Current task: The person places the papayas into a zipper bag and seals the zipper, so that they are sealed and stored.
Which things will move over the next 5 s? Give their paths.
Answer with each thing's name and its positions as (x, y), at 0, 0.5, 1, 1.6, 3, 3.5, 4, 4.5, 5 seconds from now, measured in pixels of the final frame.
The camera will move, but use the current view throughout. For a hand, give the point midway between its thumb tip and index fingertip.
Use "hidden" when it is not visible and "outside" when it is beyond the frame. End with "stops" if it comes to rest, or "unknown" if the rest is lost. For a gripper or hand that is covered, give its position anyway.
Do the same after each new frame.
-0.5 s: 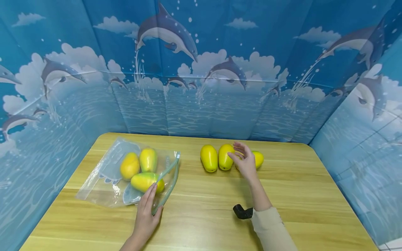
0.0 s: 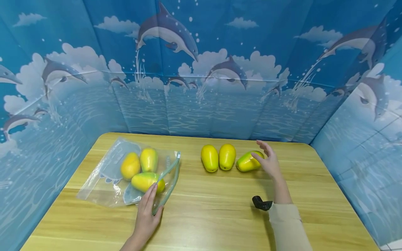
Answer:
yellow-green papaya: (249, 161) (250, 161) (251, 161) (252, 162) (215, 167) (191, 175) (179, 176) (171, 170) (164, 167)
right hand: (260, 147) (262, 153) (265, 157) (265, 159) (230, 167) (206, 175) (192, 176) (184, 171) (178, 168)

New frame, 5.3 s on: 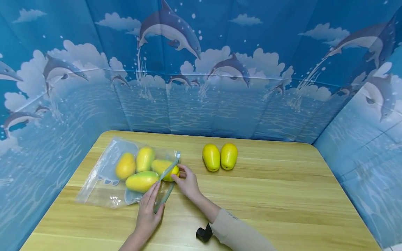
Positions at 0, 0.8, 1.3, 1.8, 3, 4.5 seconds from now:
yellow-green papaya: (165, 169) (160, 168) (158, 167) stops
yellow papaya: (229, 156) (229, 156) (229, 156) (229, 156) (230, 157) (216, 154)
right hand: (180, 170) (176, 172) (174, 171) (198, 162) (238, 160) (228, 159)

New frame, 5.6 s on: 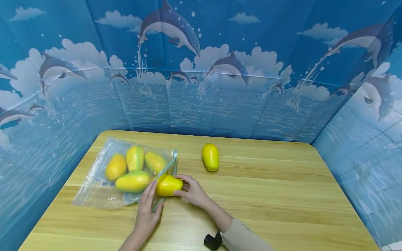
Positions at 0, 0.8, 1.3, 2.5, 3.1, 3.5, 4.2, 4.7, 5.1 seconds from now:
yellow papaya: (168, 185) (155, 183) (148, 181) (140, 181) stops
yellow papaya: (210, 157) (210, 157) (210, 157) (210, 157) (210, 157) (210, 155) (211, 155) (203, 156) (186, 171)
right hand: (180, 184) (169, 182) (165, 183) (172, 178) (214, 155) (219, 158) (220, 158) (214, 158) (200, 171)

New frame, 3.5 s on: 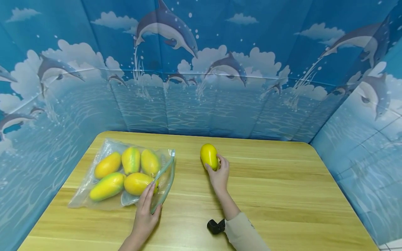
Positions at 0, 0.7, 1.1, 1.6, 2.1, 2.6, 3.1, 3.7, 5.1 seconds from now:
yellow papaya: (209, 157) (210, 156) (202, 157) (185, 173) (173, 182) (166, 191) (158, 191) (148, 189) (145, 177)
right hand: (217, 159) (218, 159) (213, 159) (199, 172) (186, 180) (177, 186) (169, 186) (163, 185) (181, 163)

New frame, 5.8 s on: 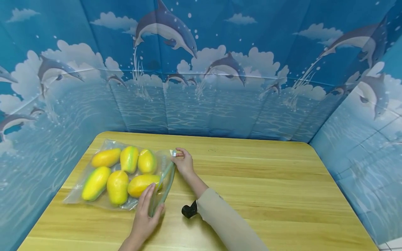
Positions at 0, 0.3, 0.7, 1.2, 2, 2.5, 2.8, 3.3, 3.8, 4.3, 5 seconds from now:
left hand: (164, 194) (152, 175) (158, 148) (173, 146) (178, 150) (177, 148) (175, 146) (172, 144) stops
right hand: (180, 153) (179, 152) (180, 152) (179, 152) (180, 151) (179, 153) (177, 161) (174, 176) (168, 197) (164, 217) (172, 174)

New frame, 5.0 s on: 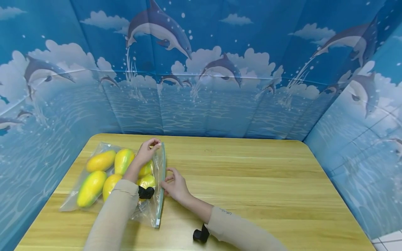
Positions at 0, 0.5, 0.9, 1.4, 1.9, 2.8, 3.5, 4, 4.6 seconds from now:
clear zipper bag: (117, 181) (118, 182) (118, 184) (119, 184) (119, 184) (142, 185) (184, 189) (204, 194) (207, 194)
yellow-green papaya: (92, 189) (92, 189) (92, 189) (92, 189) (92, 193) (117, 196) (161, 200) (180, 207) (185, 208)
yellow-green papaya: (146, 169) (146, 169) (146, 169) (146, 169) (144, 167) (163, 169) (200, 172) (216, 175) (220, 175)
yellow papaya: (111, 188) (111, 188) (111, 188) (111, 188) (116, 197) (141, 202) (185, 205) (206, 209) (210, 210)
yellow papaya: (147, 183) (147, 183) (147, 183) (147, 183) (144, 198) (166, 203) (211, 203) (231, 206) (235, 206)
orange-yellow papaya: (101, 161) (101, 161) (101, 161) (101, 161) (101, 164) (123, 165) (160, 169) (176, 175) (180, 175)
yellow papaya with green stripe: (124, 162) (124, 162) (124, 162) (124, 162) (126, 167) (146, 169) (182, 171) (198, 175) (202, 176)
left hand: (167, 143) (168, 145) (143, 142) (98, 165) (96, 172) (118, 171) (159, 180) (177, 186) (182, 187)
right hand: (169, 177) (168, 174) (169, 175) (170, 175) (170, 176) (189, 174) (230, 176) (249, 180) (252, 182)

